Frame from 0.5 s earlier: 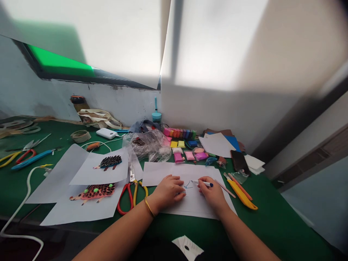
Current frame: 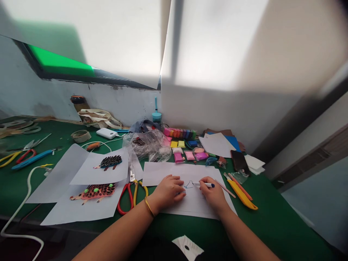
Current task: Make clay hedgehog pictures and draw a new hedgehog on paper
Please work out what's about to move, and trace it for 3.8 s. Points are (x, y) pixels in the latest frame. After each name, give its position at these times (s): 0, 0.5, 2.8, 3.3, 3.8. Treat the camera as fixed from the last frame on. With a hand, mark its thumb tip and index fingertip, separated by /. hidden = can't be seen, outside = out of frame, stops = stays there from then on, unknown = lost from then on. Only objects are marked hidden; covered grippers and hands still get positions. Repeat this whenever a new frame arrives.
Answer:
white marker with blue end: (204, 185) (205, 186) (216, 186) (212, 182) (203, 183)
right hand: (201, 181)/(199, 184) (203, 183)/(201, 187) (214, 183)/(212, 187) (210, 179)/(207, 180) (201, 182)/(198, 180)

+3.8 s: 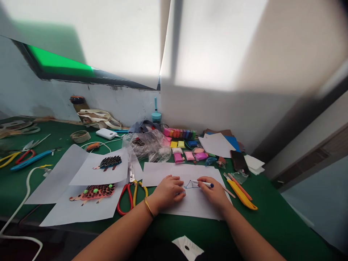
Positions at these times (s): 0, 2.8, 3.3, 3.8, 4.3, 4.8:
white marker with blue end: (203, 183) (212, 181) (215, 182) (219, 184) (223, 188) (219, 187)
right hand: (200, 182)/(197, 180) (209, 178)/(207, 179) (213, 179)/(211, 181) (216, 182)/(214, 184) (220, 183)/(218, 187) (217, 183)/(215, 188)

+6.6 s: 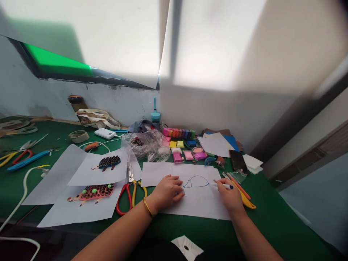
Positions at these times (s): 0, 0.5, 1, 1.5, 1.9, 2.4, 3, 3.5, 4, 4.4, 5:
white marker with blue end: (221, 186) (218, 187) (209, 190) stops
right hand: (219, 182)/(217, 186) (215, 182)/(213, 187) (206, 186)/(203, 188) (206, 187)/(203, 188) (207, 186)/(204, 189) stops

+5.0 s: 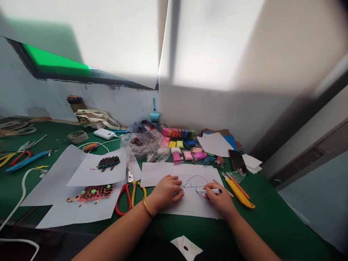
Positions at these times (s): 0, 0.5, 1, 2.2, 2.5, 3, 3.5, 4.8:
white marker with blue end: (209, 191) (210, 191) (211, 189) (215, 187) stops
right hand: (206, 187)/(204, 191) (208, 187)/(205, 191) (208, 186)/(205, 190) (212, 184)/(209, 186) (212, 184)/(209, 187) (212, 186)/(210, 190) stops

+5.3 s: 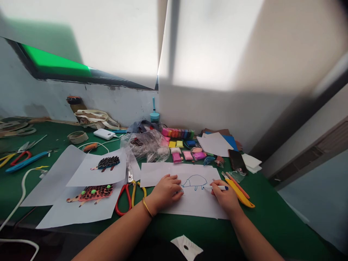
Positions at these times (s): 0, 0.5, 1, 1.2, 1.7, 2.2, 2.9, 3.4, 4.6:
white marker with blue end: (216, 188) (216, 187) (217, 188) (221, 184) (217, 182) (220, 185) (219, 184) (217, 184) (210, 174)
small blank white paper sheet: (157, 174) (157, 174) (157, 174) (157, 174) (153, 175) (151, 181) stops
left hand: (182, 193)/(180, 195) (182, 193)/(180, 195) (182, 194)/(180, 195) (182, 194)/(181, 195) (180, 191)/(180, 192) stops
right hand: (213, 184)/(211, 188) (213, 184)/(210, 186) (214, 184)/(211, 189) (217, 180)/(214, 180) (213, 180)/(212, 177) (216, 181)/(213, 184) (214, 180)/(212, 181) (212, 181)/(210, 181) (207, 170)/(204, 173)

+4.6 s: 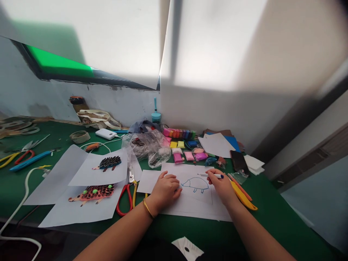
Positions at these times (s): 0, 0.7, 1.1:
white marker with blue end: (212, 175) (202, 182) (200, 184)
right hand: (209, 172)/(206, 174) (199, 178)/(197, 180) (197, 180)/(195, 183)

